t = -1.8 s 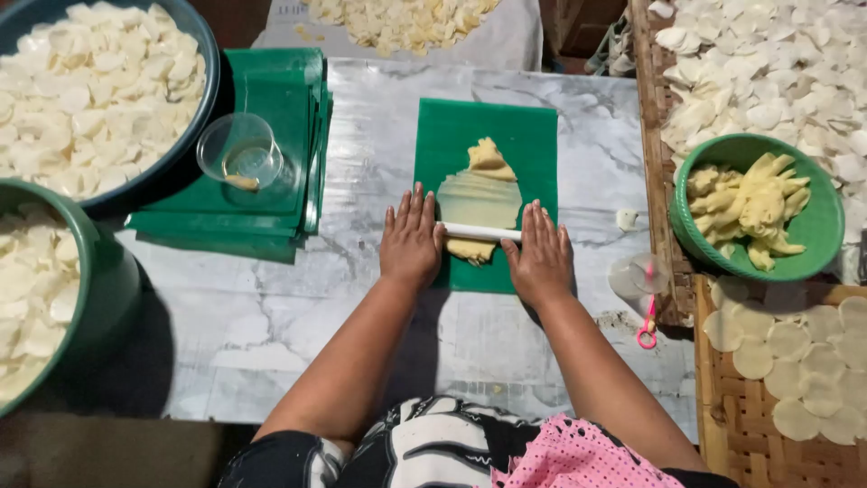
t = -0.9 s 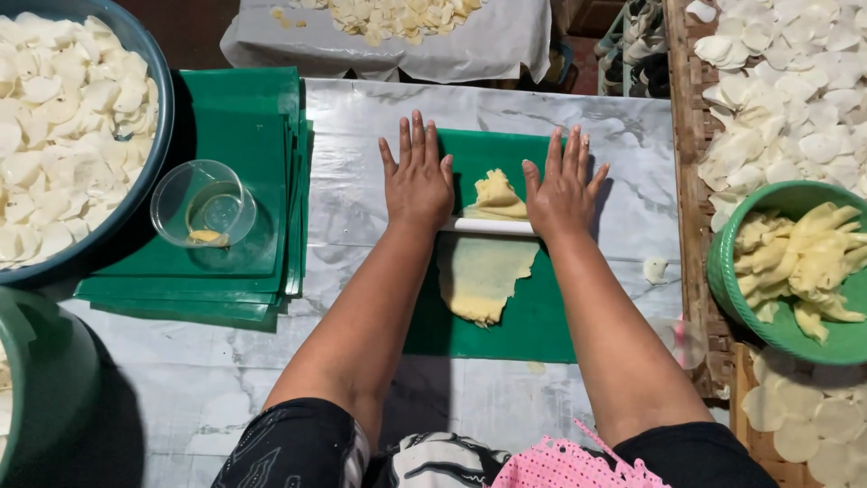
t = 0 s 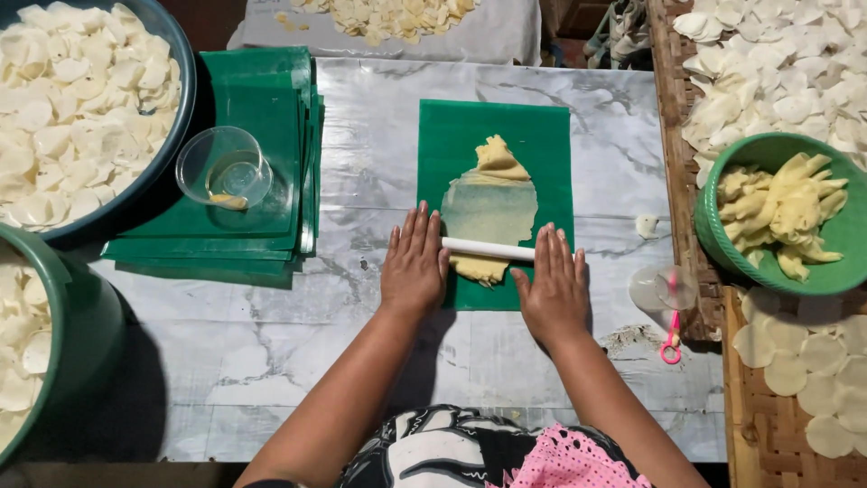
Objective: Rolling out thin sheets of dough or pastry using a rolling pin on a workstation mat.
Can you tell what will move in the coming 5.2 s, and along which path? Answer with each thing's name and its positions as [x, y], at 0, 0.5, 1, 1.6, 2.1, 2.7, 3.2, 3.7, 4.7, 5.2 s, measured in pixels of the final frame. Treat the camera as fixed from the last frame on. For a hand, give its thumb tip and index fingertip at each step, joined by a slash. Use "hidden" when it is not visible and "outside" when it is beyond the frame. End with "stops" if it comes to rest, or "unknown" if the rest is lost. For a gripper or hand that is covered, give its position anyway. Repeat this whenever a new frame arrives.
white rolling pin: [488, 249] [487, 207] [508, 198] [489, 248] [485, 226] [484, 225] [486, 259] [492, 240] [484, 243] [486, 200]
left hand: [449, 251]/[436, 214] [459, 165]/[435, 135] [476, 269]/[479, 258] [450, 219]/[443, 178] [452, 184]/[435, 149] [453, 173]/[435, 141] [449, 248]/[436, 213] [458, 232]/[445, 196] [449, 247]/[435, 212] [452, 159]/[440, 124]
right hand: [512, 271]/[541, 232] [508, 183]/[535, 141] [543, 233]/[551, 224] [524, 263]/[523, 243] [510, 200]/[532, 170] [509, 196]/[531, 160] [518, 265]/[535, 227] [514, 256]/[540, 217] [516, 251]/[540, 213] [513, 163]/[534, 129]

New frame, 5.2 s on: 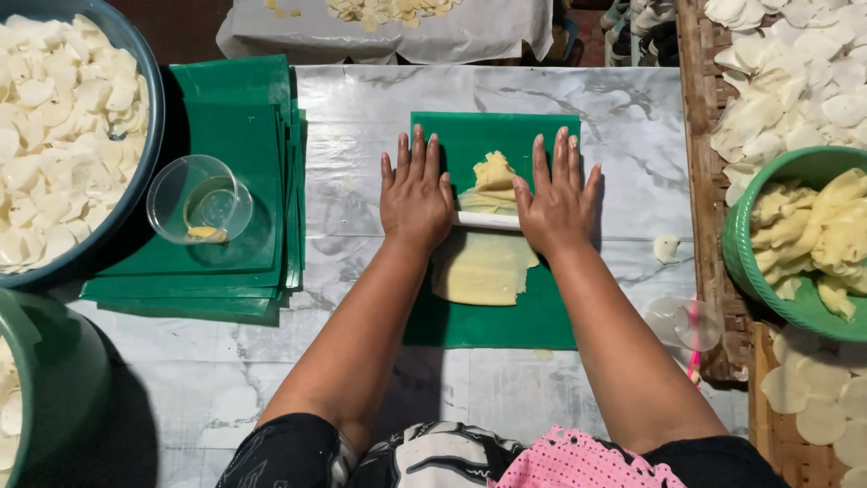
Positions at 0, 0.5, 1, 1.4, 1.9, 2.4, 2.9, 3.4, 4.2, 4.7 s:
white rolling pin: [486, 221] [487, 250] [484, 275] [483, 290] [483, 253] [479, 286] [477, 325] [478, 282] [476, 353] [485, 278]
left hand: [448, 177]/[434, 138] [444, 175]/[417, 136] [444, 251]/[426, 210] [446, 276]/[432, 237] [444, 210]/[428, 170] [432, 216]/[410, 172] [436, 305]/[423, 263] [434, 234]/[416, 193] [413, 364]/[422, 331] [452, 264]/[435, 222]
right hand: [515, 181]/[539, 141] [541, 190]/[567, 159] [525, 254]/[540, 217] [524, 281]/[547, 247] [514, 215]/[537, 173] [529, 236]/[556, 199] [515, 321]/[538, 282] [512, 240]/[528, 200] [528, 361]/[524, 334] [516, 270]/[546, 233]

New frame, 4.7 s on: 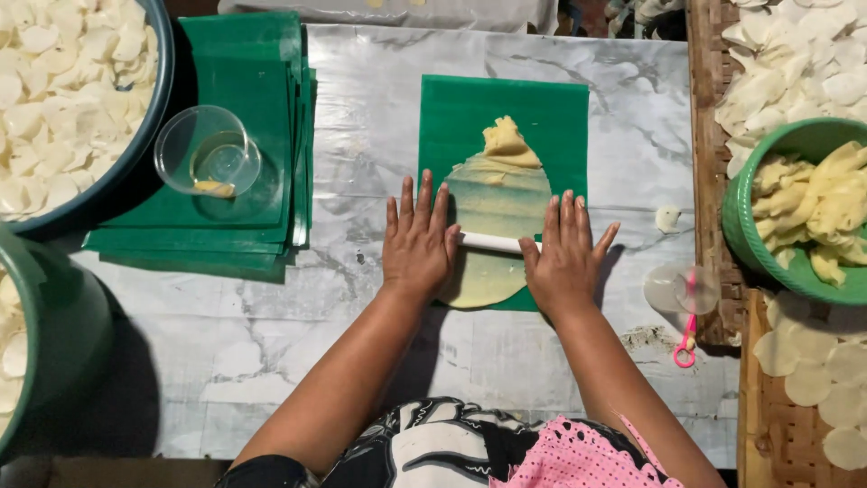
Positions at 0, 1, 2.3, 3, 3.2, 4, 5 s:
white rolling pin: [492, 243] [489, 228] [500, 158] [501, 210] [505, 188] [506, 164] [492, 176]
left hand: [460, 226]/[444, 185] [451, 211]/[441, 170] [469, 116]/[453, 81] [459, 207]/[467, 193] [466, 184]/[467, 172] [477, 137]/[468, 104] [457, 151]/[440, 121]
right hand: [522, 235]/[553, 200] [512, 249]/[522, 212] [528, 132]/[556, 97] [505, 169]/[510, 168] [540, 155]/[545, 165] [535, 129]/[553, 98] [523, 155]/[552, 122]

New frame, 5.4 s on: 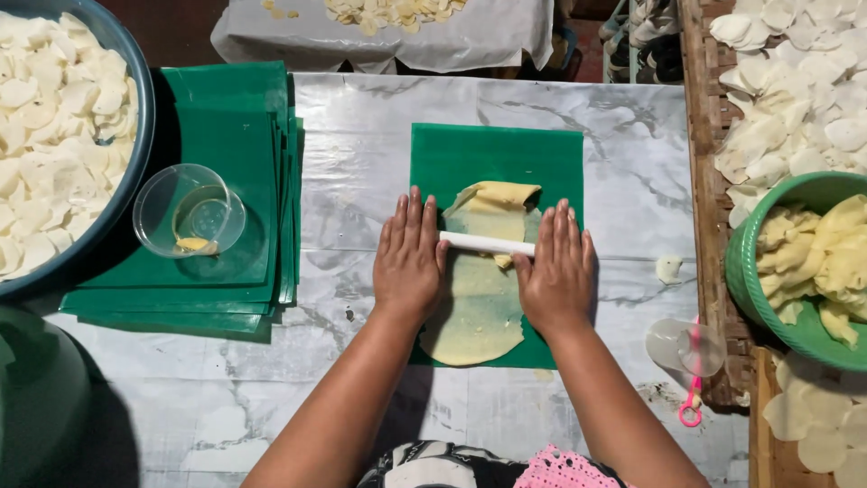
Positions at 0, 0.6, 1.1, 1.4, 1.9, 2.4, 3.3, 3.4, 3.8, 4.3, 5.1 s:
white rolling pin: [485, 244] [487, 213] [489, 228] [498, 213] [497, 193] [495, 209] [492, 195] [493, 186] [488, 225] [500, 228] [496, 238]
left hand: [446, 243]/[430, 202] [452, 178]/[432, 142] [456, 213]/[437, 176] [466, 166]/[445, 130] [462, 160]/[447, 121] [458, 193]/[441, 153] [457, 162]/[437, 128] [457, 139]/[435, 106] [452, 227]/[437, 187] [468, 222]/[450, 183] [459, 250]/[454, 210]
right hand: [513, 253]/[549, 212] [513, 182]/[551, 139] [516, 221]/[552, 179] [532, 195]/[552, 216] [539, 176]/[561, 144] [526, 213]/[558, 178] [523, 175]/[556, 142] [523, 151]/[560, 118] [521, 252]/[525, 216] [521, 236]/[556, 196] [527, 265]/[539, 224]

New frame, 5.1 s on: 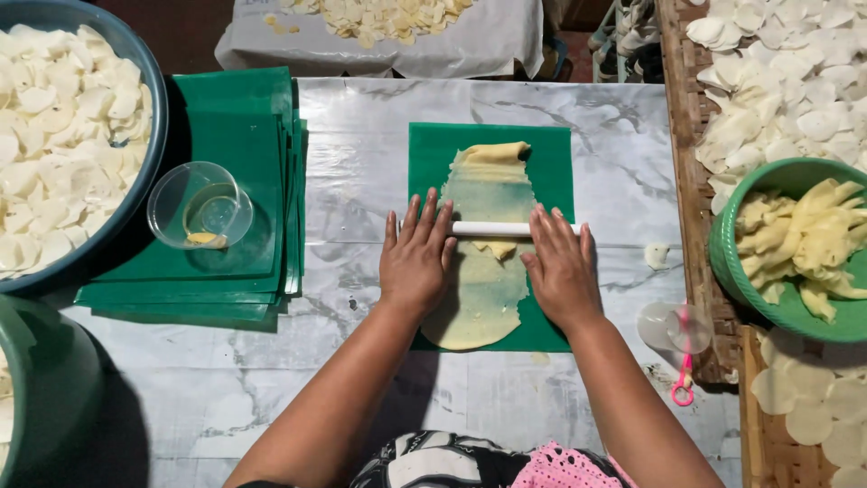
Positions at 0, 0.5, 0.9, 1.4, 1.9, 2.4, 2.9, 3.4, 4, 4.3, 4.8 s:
white rolling pin: [490, 229] [493, 240] [495, 265] [492, 232] [493, 275] [486, 242] [491, 281] [486, 222] [489, 276] [489, 272] [494, 302]
left hand: [455, 241]/[449, 203] [465, 186]/[447, 147] [457, 256]/[446, 215] [460, 186]/[444, 150] [459, 234]/[443, 196] [454, 178]/[433, 143] [457, 265]/[446, 225] [452, 147]/[434, 107] [453, 264]/[443, 221] [459, 221]/[434, 182] [462, 269]/[444, 221]
right hand: [520, 254]/[531, 215] [526, 189]/[549, 158] [521, 279]/[551, 238] [516, 218]/[538, 182] [509, 291]/[525, 255] [512, 192]/[542, 158] [514, 285]/[539, 241] [517, 150]/[544, 118] [524, 269]/[540, 232] [515, 220]/[532, 186] [521, 285]/[541, 244]

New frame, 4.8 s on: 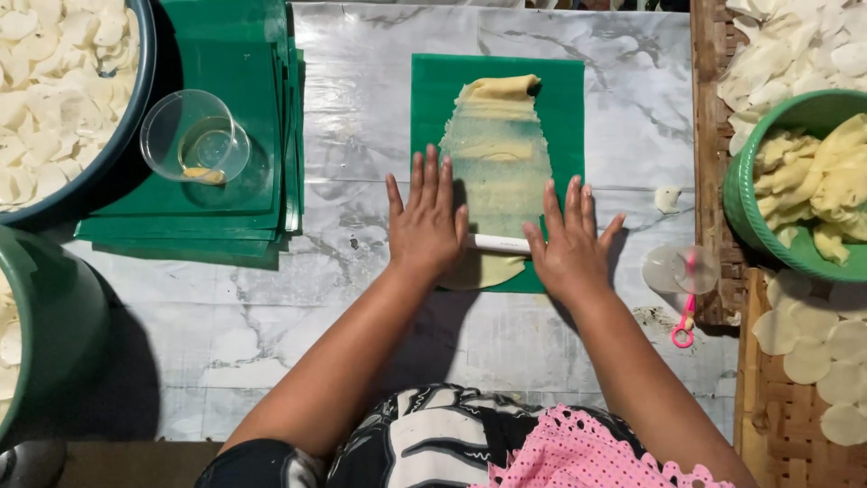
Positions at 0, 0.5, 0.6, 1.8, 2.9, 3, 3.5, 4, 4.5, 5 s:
white rolling pin: [497, 244] [498, 270] [498, 274] [495, 293] [494, 251] [492, 251] [489, 177] [494, 158] [489, 150] [491, 113]
left hand: [465, 210]/[448, 159] [464, 251]/[457, 207] [463, 256]/[458, 213] [451, 265]/[442, 223] [453, 220]/[438, 174] [460, 255]/[445, 215] [455, 105]/[434, 65] [462, 143]/[441, 108] [459, 127]/[447, 84] [452, 52]/[436, 13]
right hand: [526, 227]/[548, 185] [532, 259]/[544, 219] [531, 266]/[543, 226] [537, 308]/[531, 281] [532, 258]/[555, 216] [512, 279]/[538, 235] [515, 128]/[540, 90] [523, 142]/[551, 107] [515, 141]/[542, 99] [522, 51]/[551, 14]

